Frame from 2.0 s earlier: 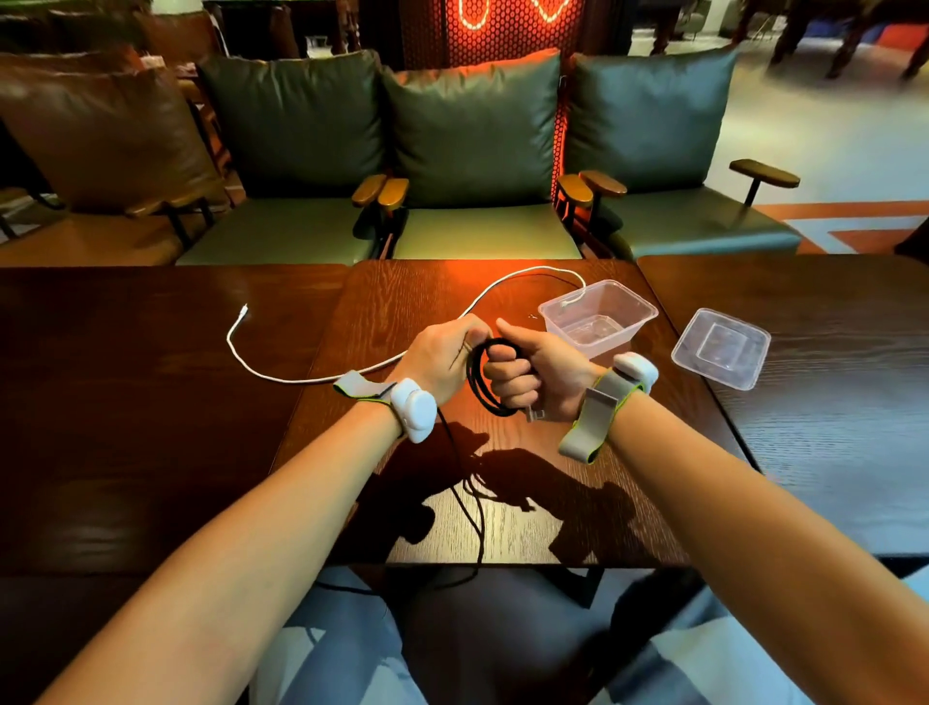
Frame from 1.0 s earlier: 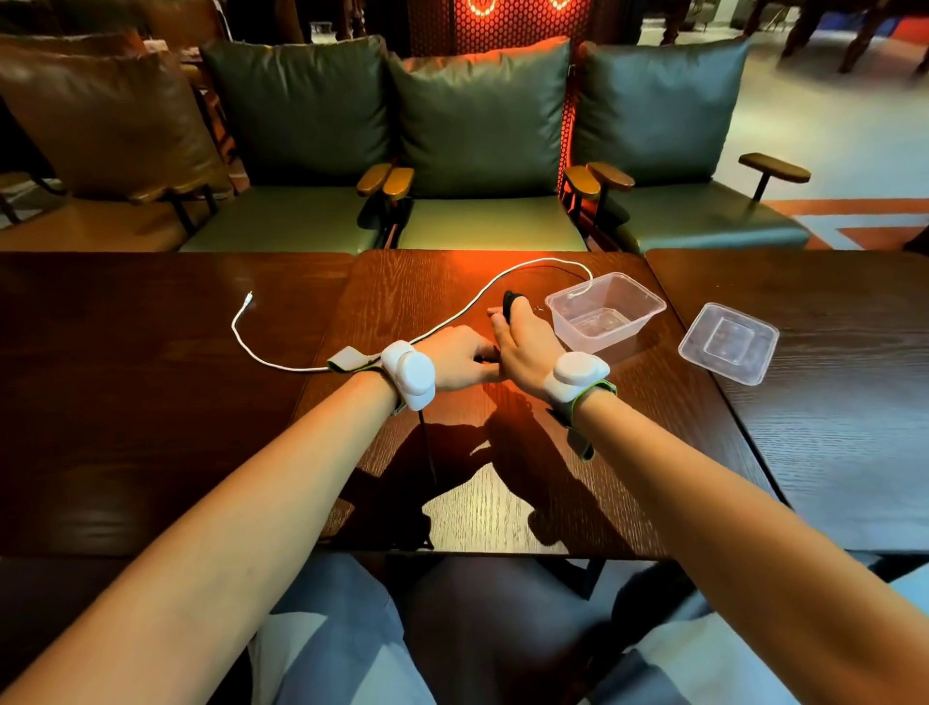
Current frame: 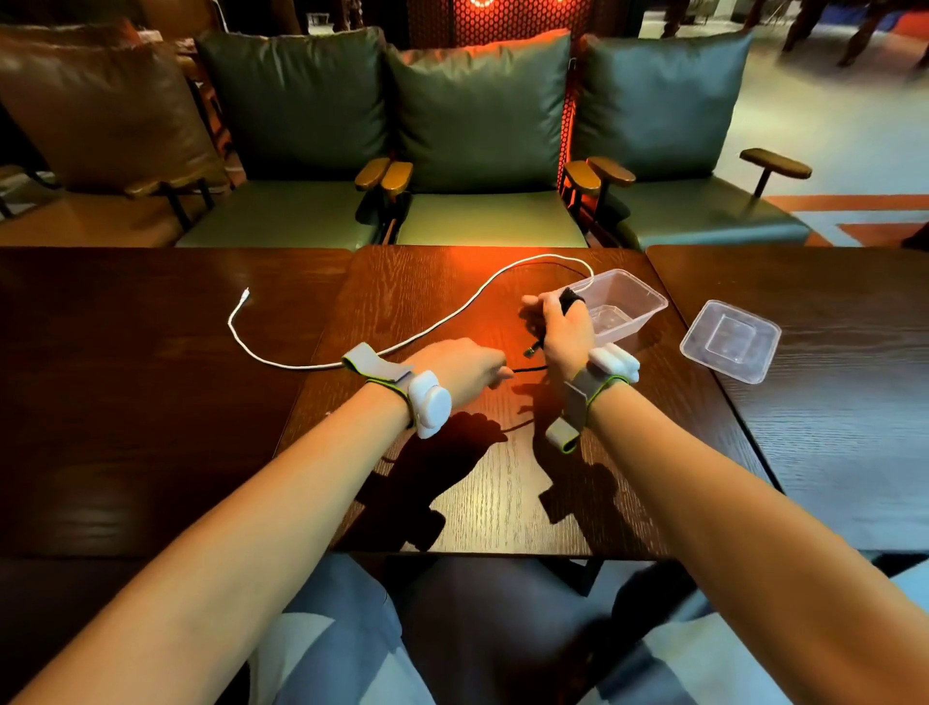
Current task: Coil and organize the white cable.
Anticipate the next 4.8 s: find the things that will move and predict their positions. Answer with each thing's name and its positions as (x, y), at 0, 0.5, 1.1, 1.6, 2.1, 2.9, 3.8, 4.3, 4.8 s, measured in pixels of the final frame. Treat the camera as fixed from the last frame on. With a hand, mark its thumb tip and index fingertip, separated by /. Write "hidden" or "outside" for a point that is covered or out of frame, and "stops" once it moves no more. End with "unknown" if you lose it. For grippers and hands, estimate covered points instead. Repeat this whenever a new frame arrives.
black cable: (563, 305) (497, 369) (518, 333) (508, 395) (504, 394) (523, 364) (548, 370) (539, 394) (529, 388)
left hand: (505, 370)/(484, 380) (488, 336)/(478, 345) (509, 377)/(486, 380) (506, 337)/(496, 347) (479, 324)/(479, 350) (510, 321)/(513, 335) (553, 364)/(547, 329) (542, 347)/(530, 342) (530, 327)/(520, 354)
right hand: (547, 300)/(531, 308) (513, 297)/(521, 352) (525, 278)/(510, 313) (487, 290)/(502, 369) (491, 311)/(489, 373) (523, 306)/(526, 339) (550, 329)/(542, 337) (546, 319)/(531, 354) (538, 321)/(532, 350)

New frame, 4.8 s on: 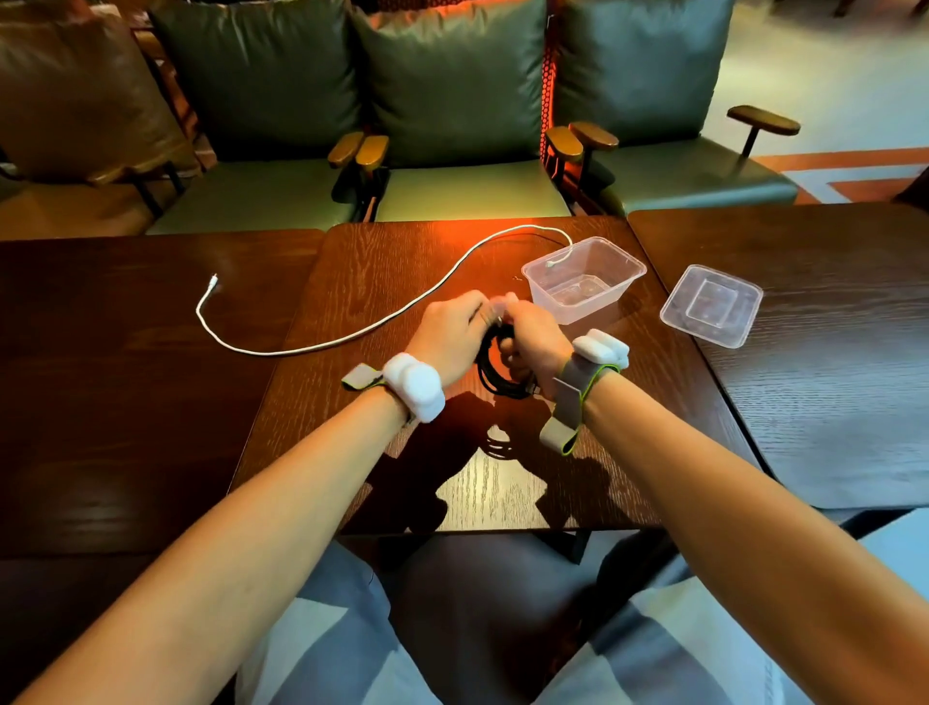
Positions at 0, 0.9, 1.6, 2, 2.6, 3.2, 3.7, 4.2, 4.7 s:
black cable: (501, 363) (516, 371) (517, 302) (566, 252) (573, 289) stops
white cable: (374, 326) (374, 326) (374, 326) (374, 326) (374, 326) (374, 326) (381, 376) (274, 434) (265, 437)
left hand: (499, 301)/(491, 329) (495, 340)/(496, 361) (494, 287)/(510, 314) (542, 237)/(542, 282) (554, 275)/(535, 278) (455, 301)/(445, 295) (347, 367)/(355, 367) (403, 346)/(390, 340) (422, 361)/(411, 350)
right hand: (509, 294)/(503, 324) (493, 276)/(511, 309) (527, 284)/(529, 284) (582, 232)/(579, 235) (581, 266)/(593, 270) (559, 230)/(556, 235) (453, 343)/(440, 309) (405, 384)/(401, 369) (479, 380)/(462, 348)

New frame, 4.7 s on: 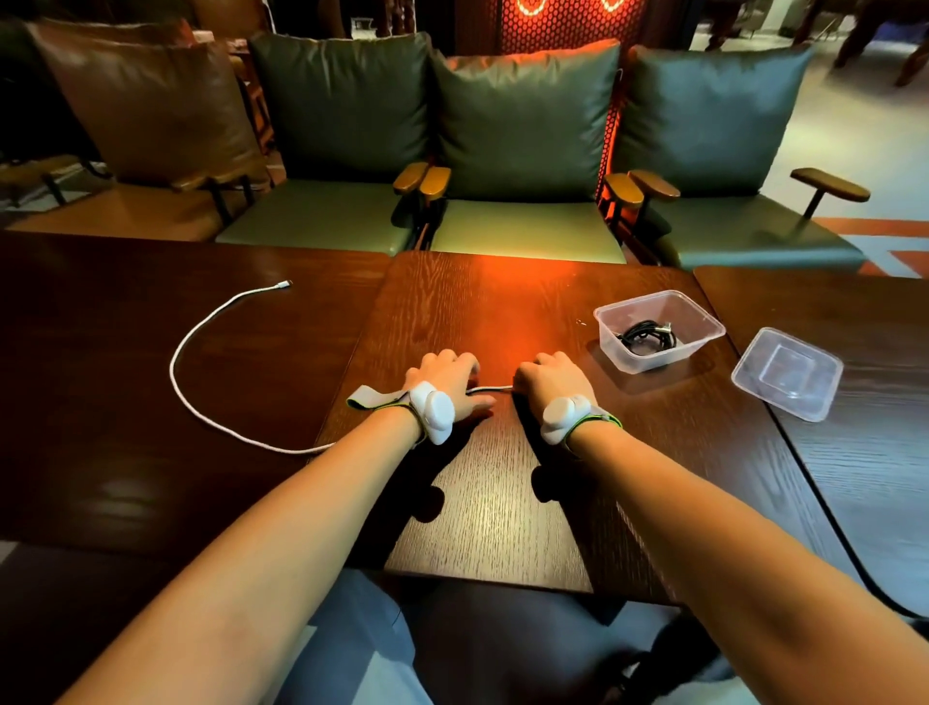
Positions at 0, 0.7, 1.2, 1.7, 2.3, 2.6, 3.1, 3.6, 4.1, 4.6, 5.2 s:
white cable: (308, 451) (298, 443) (353, 384) (367, 389) (400, 401) (438, 402) (419, 368) (523, 373) (581, 339) (530, 358) (584, 339)
left hand: (483, 397)/(471, 385) (486, 383)/(486, 382) (532, 386)/(502, 393) (519, 346)/(513, 364) (532, 343)/(518, 380) (533, 377)/(525, 406) (535, 366)/(512, 373) (525, 369)/(520, 393) (553, 390)/(524, 386) (522, 357)/(529, 357) (548, 380)/(528, 376)
right hand: (540, 423)/(524, 388) (494, 352)/(507, 379) (548, 327)/(536, 344) (534, 352)/(554, 389) (540, 355)/(555, 381) (569, 325)/(577, 338) (539, 349)/(547, 401) (564, 324)/(574, 345) (557, 344)/(561, 375) (549, 331)/(560, 377) (569, 340)/(569, 370)

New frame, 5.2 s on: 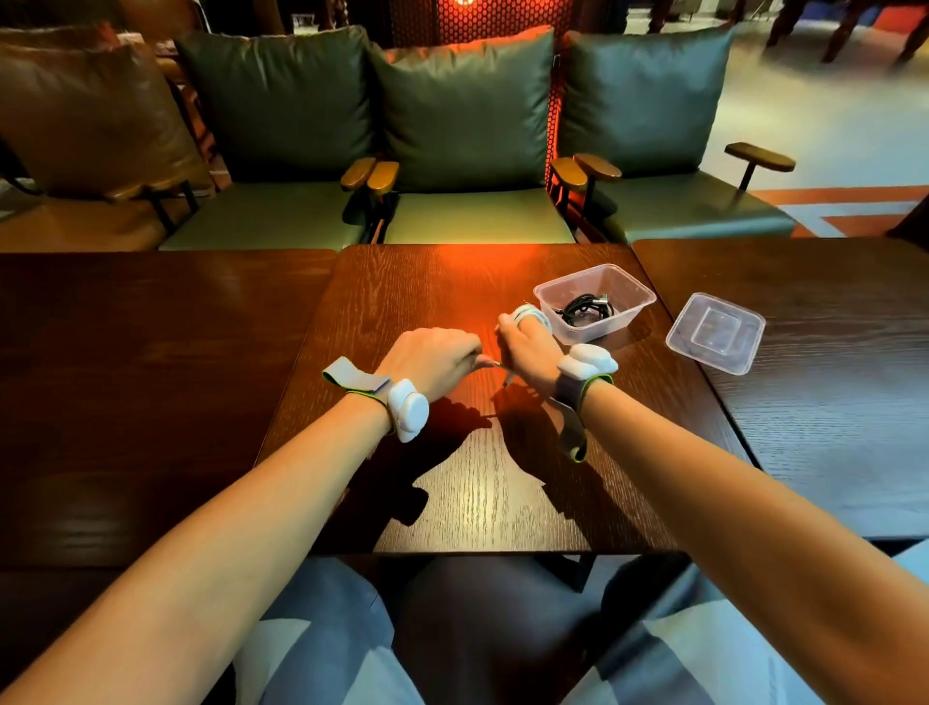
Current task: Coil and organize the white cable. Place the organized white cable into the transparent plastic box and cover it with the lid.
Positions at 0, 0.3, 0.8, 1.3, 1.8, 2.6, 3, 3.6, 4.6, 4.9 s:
white cable: (530, 317) (511, 332) (492, 357) (484, 366) (496, 359) (523, 353) (529, 353) (579, 332) (599, 278) (597, 310)
left hand: (488, 356)/(470, 354) (488, 358)/(471, 350) (493, 330)/(497, 345) (482, 302)/(479, 322) (469, 297)/(473, 315) (528, 330)/(518, 319) (535, 313)/(526, 327) (571, 313)/(564, 314) (575, 263)/(556, 290) (569, 282)/(560, 297)
right hand: (506, 316)/(507, 344) (489, 320)/(487, 365) (496, 301)/(506, 364) (493, 319)/(491, 325) (494, 319)/(478, 318) (531, 297)/(530, 325) (541, 266)/(537, 296) (591, 239)/(580, 270) (613, 275)/(606, 273) (597, 304)/(597, 299)

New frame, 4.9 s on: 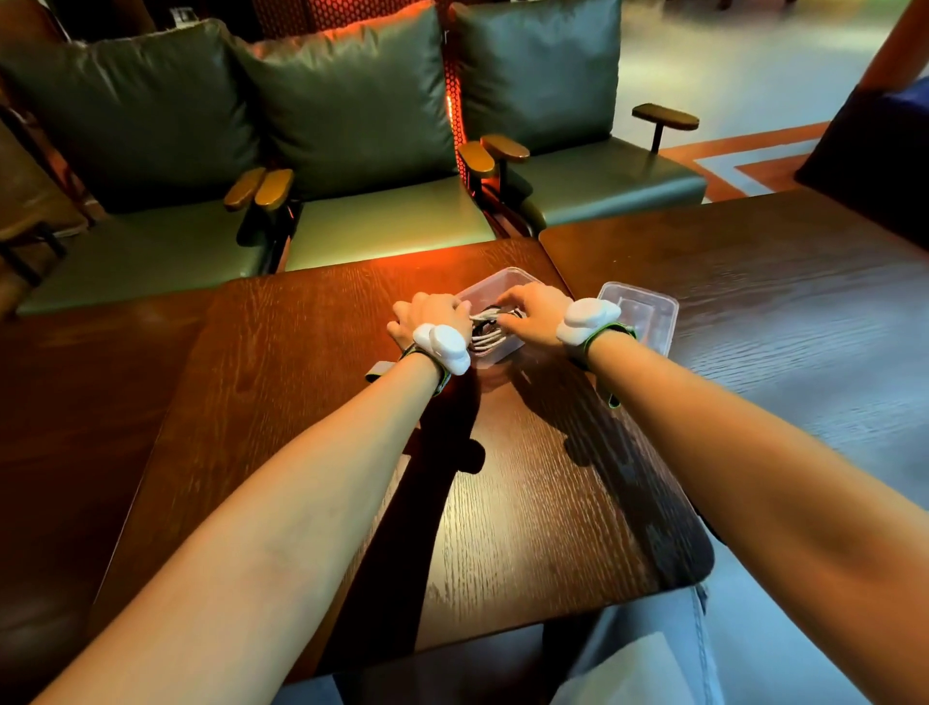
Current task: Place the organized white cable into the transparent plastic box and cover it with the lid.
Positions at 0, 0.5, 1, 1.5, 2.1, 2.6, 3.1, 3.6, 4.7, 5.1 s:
white cable: (491, 331) (502, 329) (500, 329) (499, 328) (499, 328) (499, 328) (499, 328) (482, 343) (415, 381) (421, 383)
transparent plastic box: (496, 315) (496, 315) (496, 315) (496, 315) (496, 315) (496, 315) (506, 320) (485, 339) (425, 374) (424, 372)
transparent plastic lid: (637, 318) (637, 318) (623, 319) (582, 407) (531, 428) (488, 290) (506, 307) (487, 326) (434, 358) (431, 358)
left hand: (461, 299)/(458, 315) (481, 311)/(473, 316) (535, 338)/(535, 335) (572, 411)/(550, 387) (505, 424)/(496, 407) (483, 291)/(471, 277) (528, 336)/(499, 289) (482, 379)/(462, 311) (412, 353)/(401, 334) (412, 355)/(411, 324)
right hand: (496, 320)/(499, 310) (513, 323)/(510, 302) (600, 367)/(611, 354) (614, 395)/(604, 373) (554, 421)/(558, 384) (523, 287)/(515, 270) (520, 293)/(534, 300) (499, 321)/(524, 296) (428, 347)/(451, 316) (429, 345)/(446, 315)

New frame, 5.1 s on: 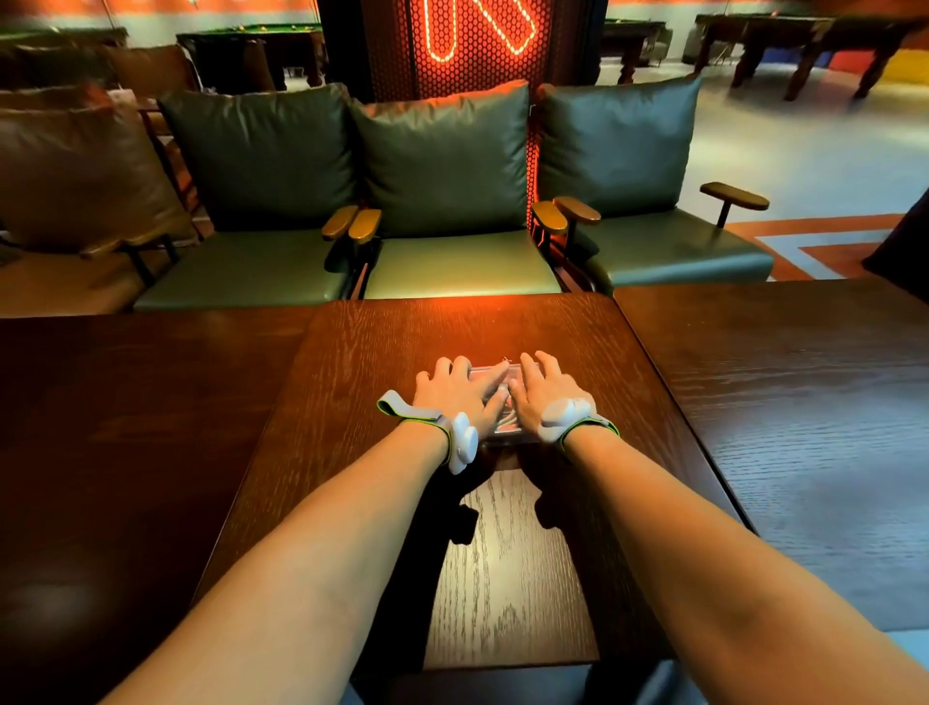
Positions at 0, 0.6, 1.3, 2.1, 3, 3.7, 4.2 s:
white cable: (507, 414) (482, 422) (479, 415) (485, 419) (483, 414) (479, 405) (469, 369)
transparent plastic box: (502, 406) (481, 415) (481, 414) (485, 415) (481, 411) (477, 401) (468, 369)
transparent plastic lid: (501, 394) (481, 404) (481, 402) (484, 403) (479, 400) (476, 390) (468, 360)
left hand: (499, 388)/(498, 359) (466, 387)/(439, 391) (443, 364)/(422, 378) (441, 364)/(422, 379) (432, 365)/(412, 377) (435, 365)/(415, 363) (430, 340)/(414, 338)
right hand: (514, 381)/(529, 355) (522, 382)/(531, 391) (490, 384)/(505, 357) (492, 384)/(506, 357) (501, 374)/(509, 371) (500, 370)/(508, 366) (490, 335)/(497, 336)

